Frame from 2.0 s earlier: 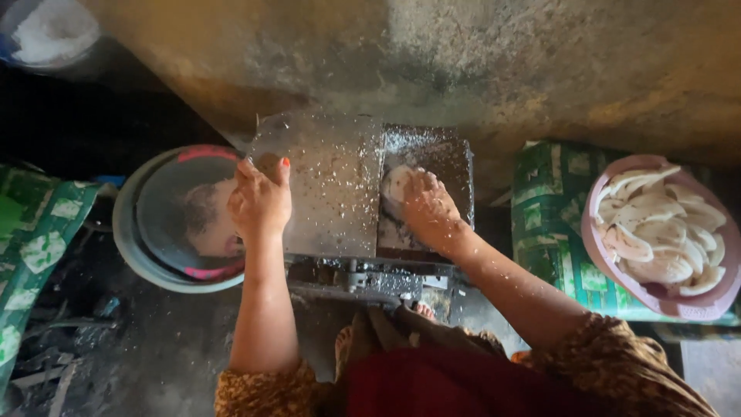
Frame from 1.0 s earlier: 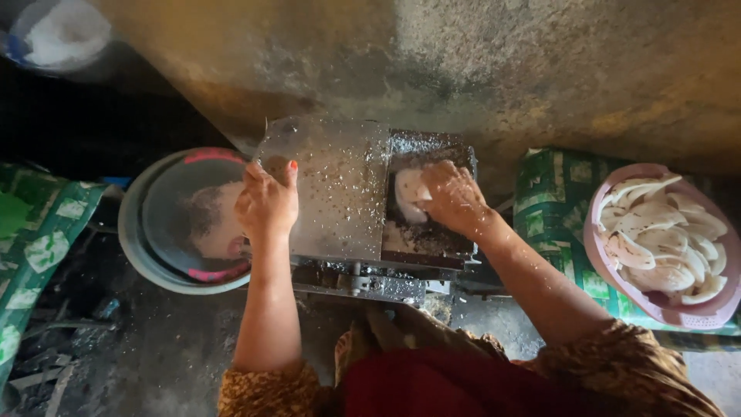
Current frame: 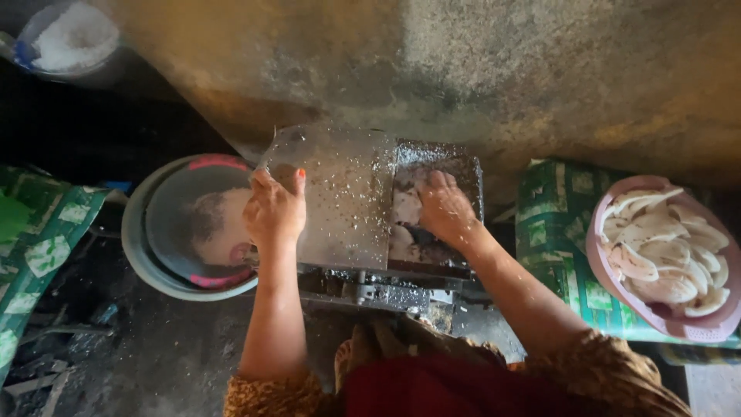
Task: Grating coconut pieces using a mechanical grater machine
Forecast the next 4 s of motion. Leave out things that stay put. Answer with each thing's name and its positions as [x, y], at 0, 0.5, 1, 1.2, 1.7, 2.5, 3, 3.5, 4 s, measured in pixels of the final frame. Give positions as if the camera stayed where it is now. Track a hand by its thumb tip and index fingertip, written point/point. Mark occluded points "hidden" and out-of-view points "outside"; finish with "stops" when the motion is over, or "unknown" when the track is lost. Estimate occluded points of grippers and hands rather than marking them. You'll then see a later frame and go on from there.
handful of white coconut pieces: hidden hidden hidden hidden [657, 254] [472, 214] [400, 222] [407, 223] [397, 227]
right hand: [421, 213]/[420, 197] [415, 206]/[416, 195] [408, 211]/[407, 200] [402, 213]/[396, 203] [584, 221]/[590, 200] [501, 214]/[492, 174] [408, 234]/[408, 209] [411, 232]/[406, 200] [405, 236]/[406, 224]

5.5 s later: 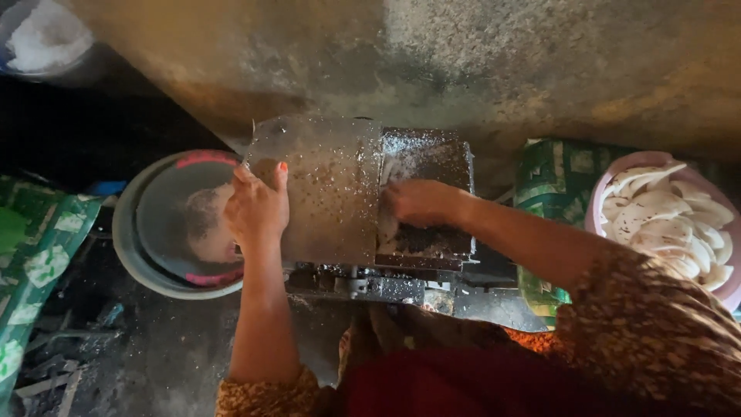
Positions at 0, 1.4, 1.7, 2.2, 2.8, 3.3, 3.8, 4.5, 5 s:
white coconut slices: hidden hidden hidden hidden hidden hidden [672, 222] [399, 181] [398, 189]
right hand: [397, 212]/[399, 208] [395, 216]/[394, 207] [409, 204]/[407, 194] [398, 206]/[394, 197] [545, 181]/[544, 175] [623, 218]/[639, 223] [658, 208]/[671, 197] [406, 187]/[405, 177] [396, 196]/[409, 194]

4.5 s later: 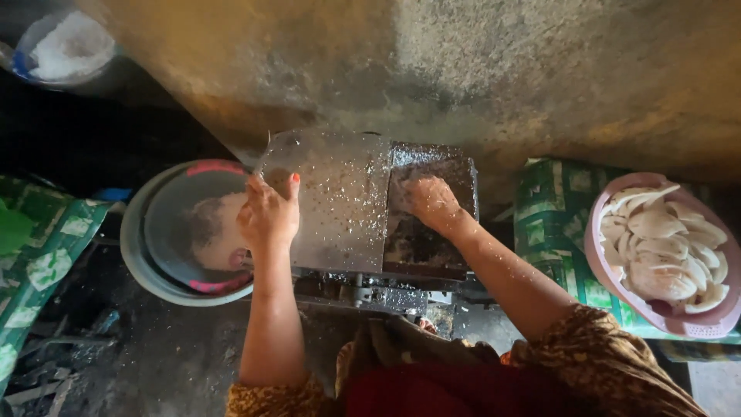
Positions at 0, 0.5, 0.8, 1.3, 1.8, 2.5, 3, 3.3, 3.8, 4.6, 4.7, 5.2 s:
white coconut slices: [404, 192] [402, 201] [400, 230] [397, 220] [399, 221] hidden hidden hidden hidden hidden hidden hidden
white coconut chunk: hidden hidden hidden hidden hidden hidden hidden [687, 227] [651, 230] [402, 202] [396, 202] [394, 197]
left hand: [294, 175]/[261, 182] [295, 177]/[263, 183] [291, 174]/[260, 181] [292, 176]/[257, 182] [293, 179]/[261, 184] [298, 179]/[263, 185] [291, 180]/[249, 191] [293, 177]/[253, 191] [300, 175]/[261, 188] [291, 178]/[257, 181] stops
right hand: [411, 198]/[410, 189] [401, 207]/[414, 205] [417, 238]/[419, 235] [403, 229]/[397, 215] [413, 221]/[410, 215] [381, 217]/[379, 207] [631, 223]/[644, 217] [652, 216]/[699, 218] [602, 245]/[626, 211] [402, 217]/[412, 187] [398, 216]/[407, 191] [390, 203]/[397, 189]

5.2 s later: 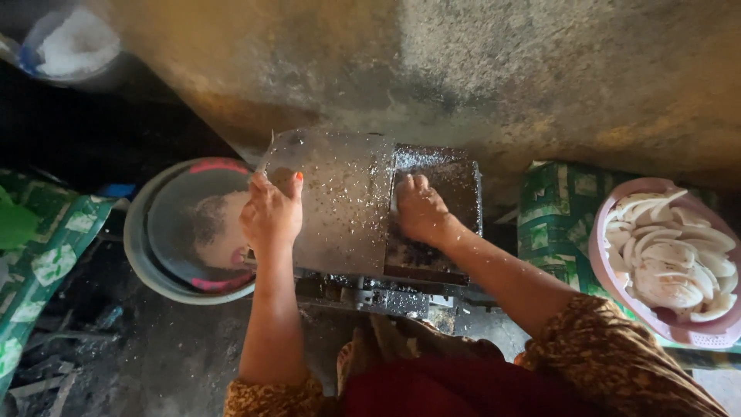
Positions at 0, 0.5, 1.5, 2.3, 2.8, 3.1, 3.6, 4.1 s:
white coconut chunk: [399, 199] [399, 215] [401, 222] [394, 225] [389, 227] [389, 227] hidden hidden
rounded coconut piece: [668, 257] [668, 257] [668, 257] [668, 257] [668, 257] [680, 267] [527, 207] [401, 186]
left hand: [295, 174]/[263, 181] [296, 177]/[264, 183] [297, 177]/[262, 182] [301, 178]/[265, 186] [290, 180]/[249, 193] [293, 180]/[251, 193] [292, 179]/[260, 185] [291, 178]/[255, 182]
right hand: [395, 205]/[402, 190] [402, 231]/[409, 205] [410, 232]/[411, 217] [389, 222]/[385, 214] [644, 222]/[655, 217] [655, 240]/[690, 246] [556, 216]/[547, 182] [400, 191]/[402, 176]

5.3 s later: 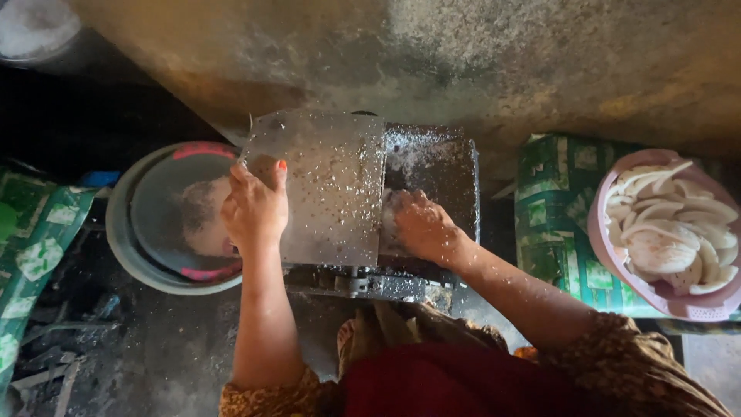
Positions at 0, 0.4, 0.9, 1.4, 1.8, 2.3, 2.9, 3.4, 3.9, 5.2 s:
large domed coconut piece: [661, 248] [661, 248] [661, 248] [661, 248] [661, 248] [661, 248] [669, 249] [669, 235] [401, 185] [394, 184]
left hand: [281, 165]/[248, 174] [279, 164]/[243, 172] [279, 166]/[246, 175] [279, 168]/[245, 176] [280, 168]/[247, 174] [290, 164]/[255, 172] [279, 149]/[242, 164] stops
right hand: [396, 224]/[397, 207] [394, 229]/[397, 209] [405, 222]/[407, 215] [394, 212]/[394, 205] [405, 198]/[404, 190] [389, 196]/[391, 198] [652, 247]/[724, 244] [694, 249]/[714, 234] [397, 205]/[410, 166] [390, 180]/[393, 165]

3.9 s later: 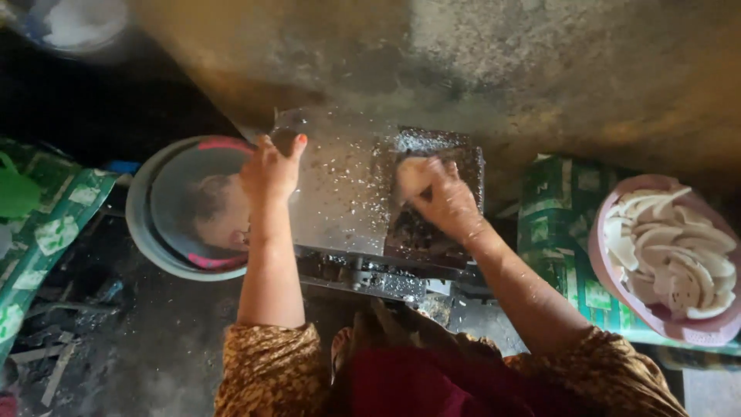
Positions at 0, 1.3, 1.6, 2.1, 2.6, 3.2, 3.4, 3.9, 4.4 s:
large domed coconut piece: [417, 177] [410, 178] [409, 187] [409, 183] [407, 189] [408, 192] [411, 212] [405, 218] [400, 211]
right hand: [411, 198]/[426, 162] [406, 175]/[410, 161] [407, 196]/[408, 188] [402, 205]/[405, 174] [407, 210]/[408, 172] [404, 208]/[409, 165] [418, 228]/[418, 192] [422, 229]/[425, 220] [402, 225]/[407, 212]

